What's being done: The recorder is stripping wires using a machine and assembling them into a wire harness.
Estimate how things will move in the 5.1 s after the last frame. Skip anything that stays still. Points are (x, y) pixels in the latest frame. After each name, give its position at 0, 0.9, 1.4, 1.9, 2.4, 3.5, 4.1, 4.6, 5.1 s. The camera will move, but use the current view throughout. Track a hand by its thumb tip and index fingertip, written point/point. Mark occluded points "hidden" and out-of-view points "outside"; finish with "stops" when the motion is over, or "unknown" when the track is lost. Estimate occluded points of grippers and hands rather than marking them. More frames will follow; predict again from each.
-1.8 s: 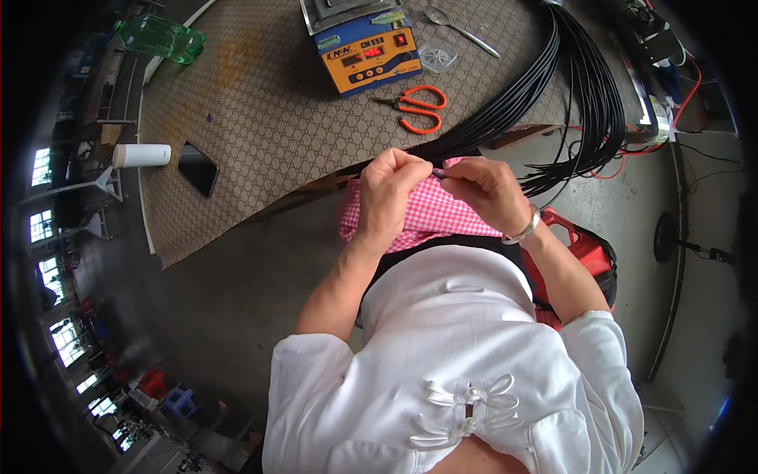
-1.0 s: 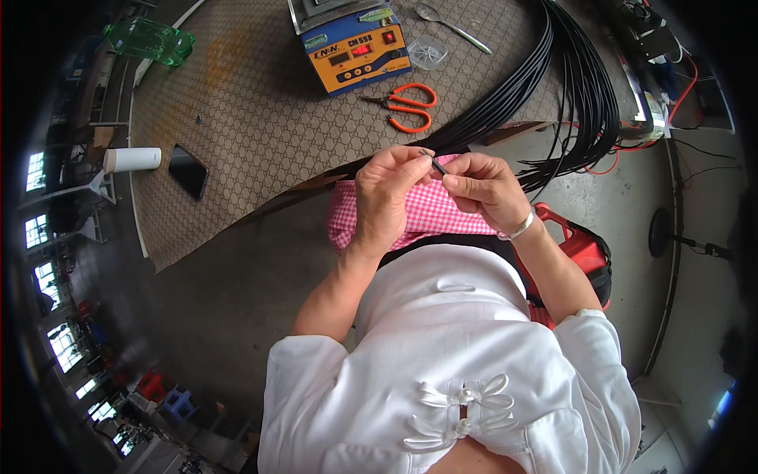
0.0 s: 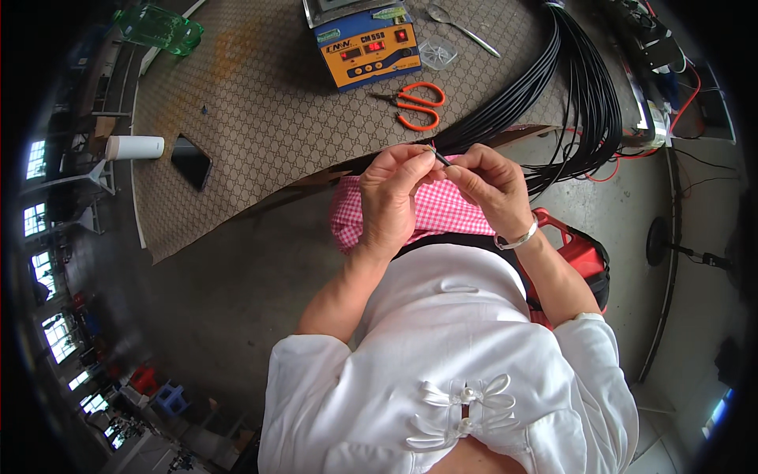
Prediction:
black cable with stripped end: (444, 161) (444, 164) (449, 164) (451, 162) (447, 165) (441, 169) (430, 147) (426, 130) (463, 51)
left hand: (423, 155)/(429, 150) (410, 140)/(425, 154) (409, 142)/(433, 154) (414, 142)/(438, 151) (413, 144)/(430, 152) (405, 147)/(425, 154) (392, 131)/(413, 135) (392, 123)/(409, 124) (394, 138)/(404, 134)
right hand: (454, 171)/(455, 173) (453, 175)/(454, 172) (456, 174)/(454, 170) (467, 164)/(455, 165) (462, 165)/(449, 167) (459, 167)/(451, 175) (442, 158)/(441, 157) (437, 142)/(439, 135) (473, 45)/(472, 48)

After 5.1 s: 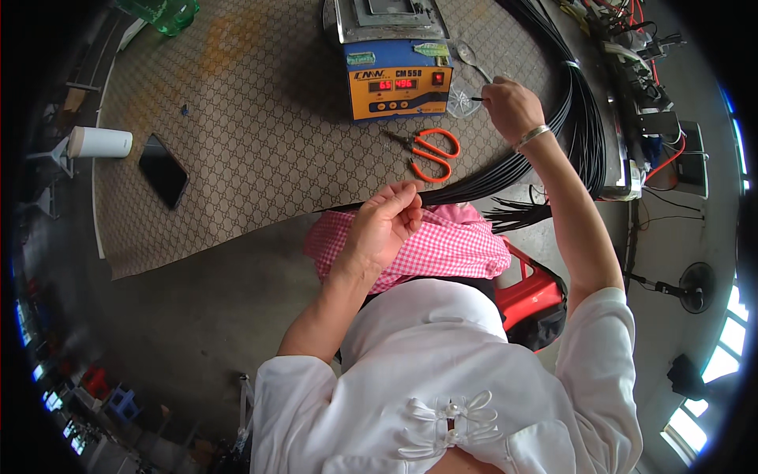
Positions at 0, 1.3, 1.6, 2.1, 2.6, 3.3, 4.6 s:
black cable with stripped end: (481, 100) (415, 3) (411, 7) (411, 6) (411, 2) (477, 55) (409, 5)
left hand: (407, 189)/(417, 185) (387, 182)/(396, 180) unknown
right hand: (493, 96)/(490, 98) outside outside/(424, 0) outside outside (425, 2)/outside outside

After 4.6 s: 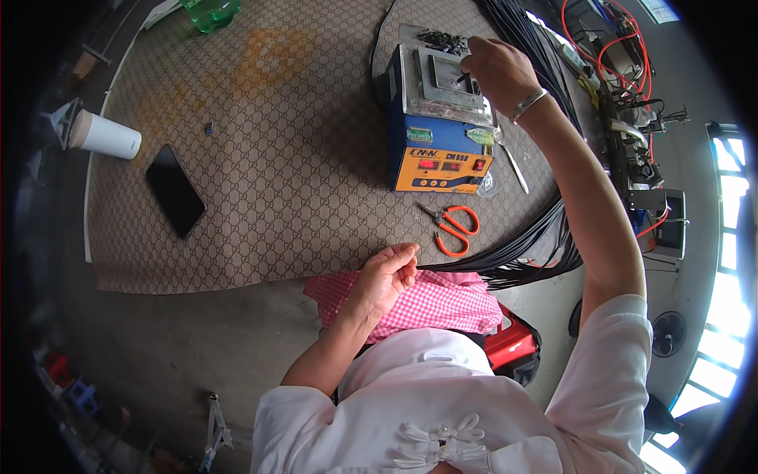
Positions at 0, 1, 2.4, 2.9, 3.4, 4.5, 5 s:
black cable with stripped end: (463, 77) (492, 270) (468, 284) (464, 287) (437, 287) (431, 301) (428, 299)
orange-handled scissors: (450, 225) (450, 225) (450, 225) (450, 225) (439, 222) (479, 265) (478, 263)
left hand: (407, 249)/(415, 248) (450, 217)/(471, 205) (456, 247)/(456, 240) (457, 248)/(462, 239) (433, 247)/(437, 230) (426, 259)/(436, 242) (422, 258)/(434, 240)
right hand: (475, 67)/(470, 67) (492, 226)/(483, 213) (463, 247)/(454, 235) (461, 248)/(454, 244) (455, 225)/(448, 206) (471, 268)/(449, 258) (467, 269)/(450, 256)

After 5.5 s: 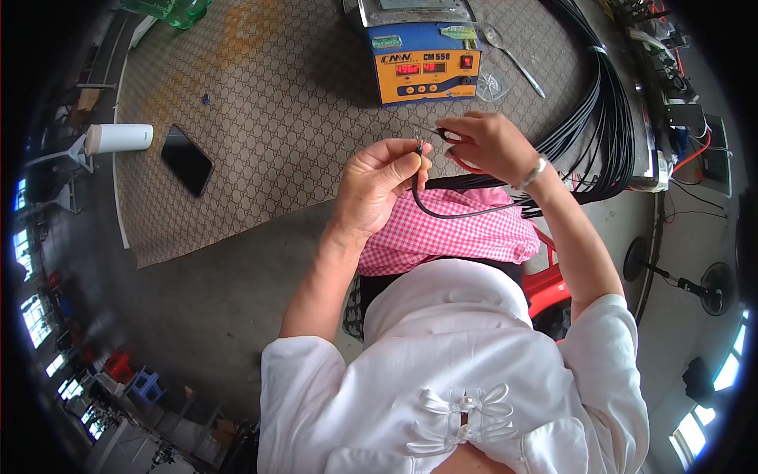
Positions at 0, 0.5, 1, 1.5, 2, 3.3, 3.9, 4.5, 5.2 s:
black cable with stripped end: (429, 213) (450, 186) (482, 228) hidden hidden hidden hidden hidden hidden
orange-handled scissors: (454, 145) (453, 127) stops
black cable with stripped end: hidden hidden hidden hidden hidden (470, 201) (473, 218) (465, 185) (470, 171)
left hand: (410, 156)/(424, 146) (430, 146)/(436, 135) (446, 152)/(453, 140) (445, 182)/(451, 176) (474, 195)/(475, 184) (464, 208)/(460, 203) (429, 230)/(427, 235) (416, 184)/(423, 187) (439, 148)/(449, 155)
right hand: (454, 142)/(446, 125) (450, 206)/(449, 194) (461, 209)/(464, 206) (575, 229)/(577, 228) (567, 138)/(567, 148) (486, 206)/(482, 193) (517, 219)/(520, 209) (470, 199)/(472, 189) (484, 166)/(475, 182)

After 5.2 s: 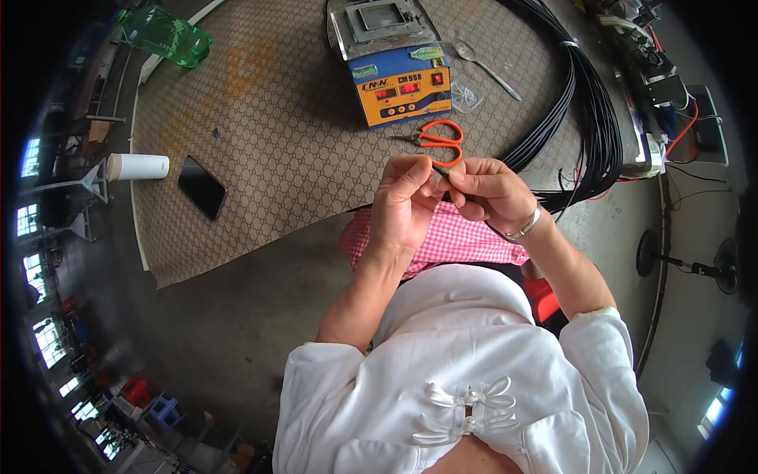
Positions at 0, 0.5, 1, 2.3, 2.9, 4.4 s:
black cable with stripped end: (447, 175) (445, 169) (446, 159) (441, 158) (442, 164) (443, 173)
left hand: (416, 159)/(425, 163) (425, 162)/(430, 155) (429, 153)/(435, 148) (411, 142)/(425, 141) (406, 142)/(422, 152) (417, 160)/(428, 163)
right hand: (459, 169)/(453, 185) (461, 165)/(453, 180) (458, 167)/(455, 171) (444, 169)/(451, 164) (448, 173)/(446, 170) (453, 179)/(449, 179)

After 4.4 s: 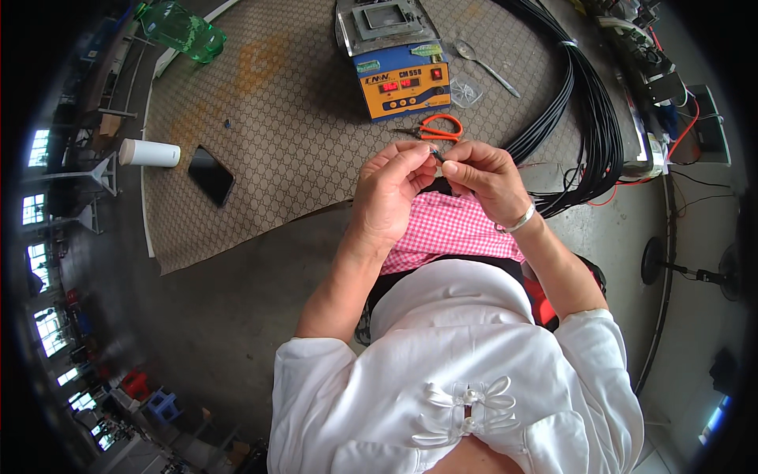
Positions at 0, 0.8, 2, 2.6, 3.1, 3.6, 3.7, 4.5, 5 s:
black cable with stripped end: (439, 158) (441, 169) (436, 157) (433, 154) (492, 91) (485, 93) (485, 91) (534, 110) (430, 11)
left hand: (414, 144)/(424, 148) (414, 145)/(422, 154) (414, 152)/(421, 146) (406, 145)/(419, 144) (402, 149)/(412, 144) (409, 160)/(418, 157) (410, 161)/(417, 157) (409, 161)/(415, 158) (397, 158)/(404, 156)
right hand: (449, 164)/(446, 164) (449, 168)/(437, 174) (446, 162)/(442, 163) (444, 159)/(440, 160) (497, 94)/(496, 89) (497, 89)/(492, 92) (499, 87)/(493, 90) (489, 62)/(480, 55) (429, 8)/(425, 8)

